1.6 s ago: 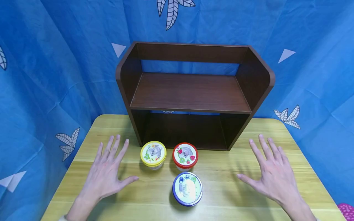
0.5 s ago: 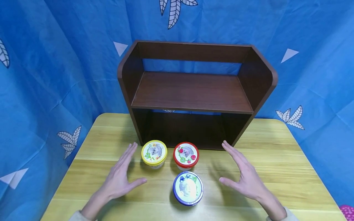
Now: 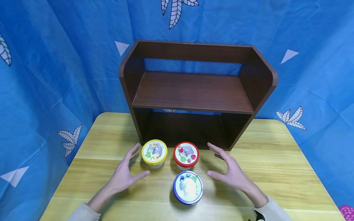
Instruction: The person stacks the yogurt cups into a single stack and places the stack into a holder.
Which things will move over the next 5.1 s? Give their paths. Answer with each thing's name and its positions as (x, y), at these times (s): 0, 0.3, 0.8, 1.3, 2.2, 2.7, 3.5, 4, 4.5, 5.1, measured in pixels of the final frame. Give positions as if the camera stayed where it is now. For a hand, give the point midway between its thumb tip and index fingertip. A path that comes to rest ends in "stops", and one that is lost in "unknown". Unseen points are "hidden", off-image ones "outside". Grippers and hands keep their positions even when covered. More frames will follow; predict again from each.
yogurt cup with yellow lid: (155, 154) (155, 154) (155, 154) (155, 154) (155, 154) (152, 150) (156, 148) (161, 144) (167, 144) (180, 145)
left hand: (145, 157) (147, 155) (151, 154) (154, 153) (154, 154) (151, 149) (154, 147) (158, 144) (165, 144) (177, 144)
right hand: (209, 157) (203, 155) (197, 154) (193, 154) stops

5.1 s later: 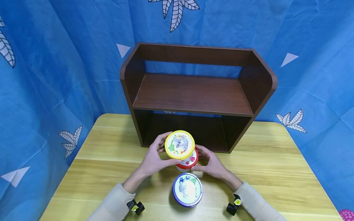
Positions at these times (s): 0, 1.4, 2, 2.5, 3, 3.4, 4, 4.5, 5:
yogurt cup with yellow lid: (180, 147) (187, 146) stops
left hand: (177, 145) (185, 145) (185, 144) (174, 146) (170, 156) (171, 166) (177, 179) (180, 184) (184, 186)

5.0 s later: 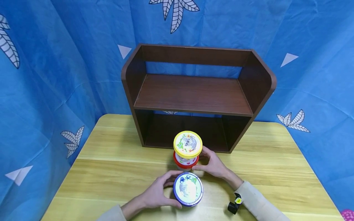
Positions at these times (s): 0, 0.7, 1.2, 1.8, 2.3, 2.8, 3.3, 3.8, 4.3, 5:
yogurt cup with blue lid: (188, 189) (188, 190) (186, 189) (179, 184) (171, 178) (166, 171) (160, 163) (156, 154) (156, 145) (163, 136)
left hand: (184, 186) (185, 186) (184, 186) (175, 181) (168, 176) (162, 170) (156, 162) (152, 154) (152, 146) (159, 136)

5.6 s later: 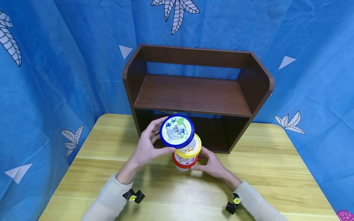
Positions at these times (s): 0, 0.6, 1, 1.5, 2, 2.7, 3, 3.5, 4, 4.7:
yogurt cup with blue lid: (178, 133) (183, 134) (185, 133) (189, 133) stops
left hand: (173, 131) (179, 131) (182, 131) (185, 130) (186, 129) (185, 129) (185, 128) (175, 137) (173, 146) (177, 153)

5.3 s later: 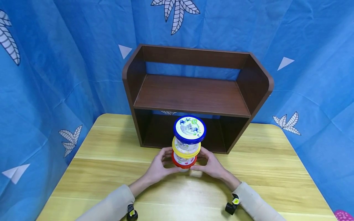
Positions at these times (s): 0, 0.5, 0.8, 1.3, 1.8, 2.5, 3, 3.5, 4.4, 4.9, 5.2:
right hand: (191, 157) (191, 157) (191, 157) (191, 157) (200, 157) (218, 151) (240, 138) (266, 120) (275, 93) (271, 86) (270, 85)

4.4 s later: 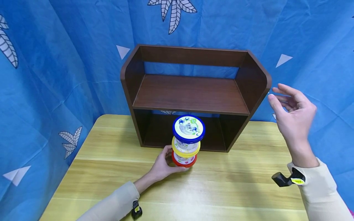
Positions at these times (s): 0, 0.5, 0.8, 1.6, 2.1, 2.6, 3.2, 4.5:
yogurt cup with yellow lid: (186, 151) (186, 151) (186, 151) (186, 151) (186, 151) (186, 151) (183, 149) (182, 139)
yogurt cup with blue lid: (188, 133) (188, 133) (188, 133) (188, 133) (188, 133) (188, 132) (183, 129) (183, 114)
yogurt cup with red lid: (184, 163) (184, 164) (184, 164) (184, 164) (184, 164) (185, 163) (183, 162) (182, 154)
right hand: (274, 91) (270, 84) stops

